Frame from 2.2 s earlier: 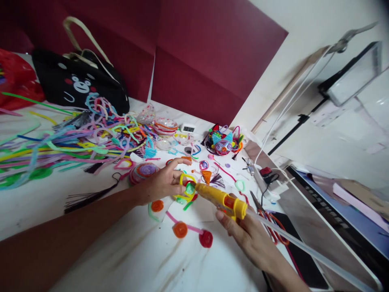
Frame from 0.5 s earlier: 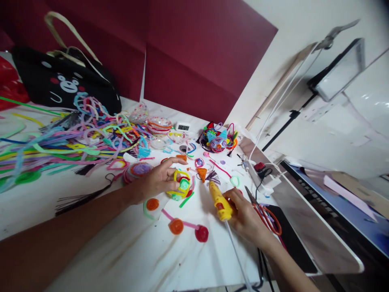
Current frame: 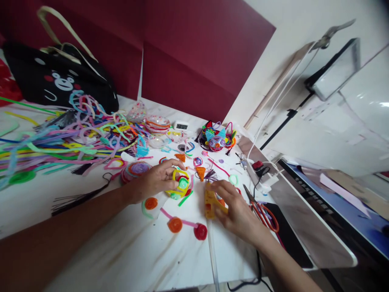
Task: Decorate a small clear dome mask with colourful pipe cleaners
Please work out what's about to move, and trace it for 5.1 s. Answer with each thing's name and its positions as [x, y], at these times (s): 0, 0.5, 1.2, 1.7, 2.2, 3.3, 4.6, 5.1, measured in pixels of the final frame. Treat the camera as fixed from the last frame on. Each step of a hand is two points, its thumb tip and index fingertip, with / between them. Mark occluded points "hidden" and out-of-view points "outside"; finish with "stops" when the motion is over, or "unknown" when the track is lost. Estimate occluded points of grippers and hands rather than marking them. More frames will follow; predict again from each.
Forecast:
yellow hot glue gun: [211, 201] [243, 214] stops
left hand: [181, 186]/[184, 171] [180, 187]/[183, 176] [180, 187]/[181, 177] stops
right hand: [216, 207]/[206, 190] [201, 199]/[187, 180] [200, 202]/[187, 182] [200, 203]/[186, 183] [200, 200]/[188, 183] [200, 201]/[187, 185] [197, 197]/[185, 185] [202, 196]/[189, 182]

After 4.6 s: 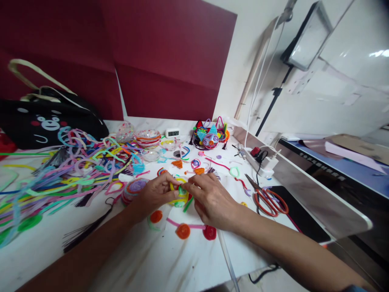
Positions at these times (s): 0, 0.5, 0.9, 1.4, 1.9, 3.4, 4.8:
left hand: [180, 193]/[177, 187] [182, 194]/[178, 187] [183, 193]/[179, 187] [181, 193]/[179, 188] [181, 193]/[178, 188] [181, 194]/[178, 185] [180, 189]/[181, 178]
right hand: [196, 201]/[183, 192] [201, 199]/[185, 188] [202, 202]/[186, 191] [200, 204]/[186, 192] [198, 208]/[185, 194] [181, 190]/[182, 180] [182, 186]/[183, 176]

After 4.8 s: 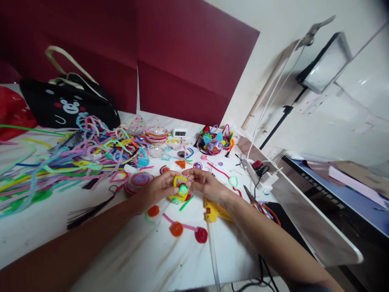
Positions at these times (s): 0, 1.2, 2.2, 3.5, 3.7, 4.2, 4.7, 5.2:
yellow hot glue gun: [211, 211] [211, 211] [212, 206] [214, 201] [209, 201] [202, 202] [199, 202] [199, 206]
right hand: [184, 186]/[185, 177] [185, 184]/[185, 176] [225, 211]/[215, 201] [218, 220]/[213, 213] [213, 220]/[205, 213] [212, 219]/[203, 205] [208, 218]/[199, 203] [210, 223]/[200, 208]

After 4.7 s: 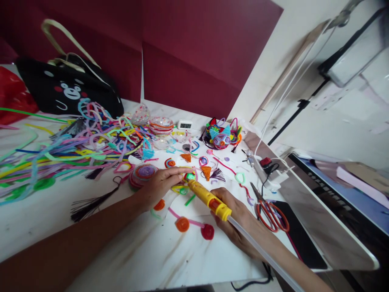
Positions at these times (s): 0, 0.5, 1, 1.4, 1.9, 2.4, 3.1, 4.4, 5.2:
yellow hot glue gun: [208, 199] [209, 203] [208, 201] [207, 200] [208, 199] [208, 200] [222, 201] [253, 210] [253, 210]
right hand: [217, 216]/[209, 199] [219, 221]/[209, 205] [214, 217]/[207, 204] [219, 214]/[211, 210] [217, 211]/[210, 200] [218, 213]/[209, 201] [226, 216]/[218, 198] [211, 190]/[203, 185] [189, 181]/[188, 179]

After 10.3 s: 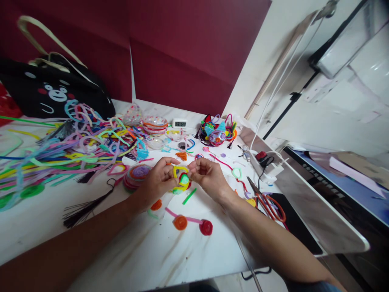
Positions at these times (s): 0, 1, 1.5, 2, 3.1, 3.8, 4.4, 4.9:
left hand: [182, 181]/[177, 166] [184, 180]/[179, 167] [179, 178]/[178, 166] [178, 175]/[177, 163] [177, 170]/[179, 163] [187, 183]/[180, 158] [186, 181]/[178, 160] [177, 166]/[181, 163]
right hand: [186, 176]/[190, 169] [180, 179]/[188, 172] [182, 177]/[188, 173] [201, 174]/[200, 172] [198, 176]/[197, 163] [191, 169]/[196, 161] [192, 171]/[194, 162] [193, 173]/[194, 161]

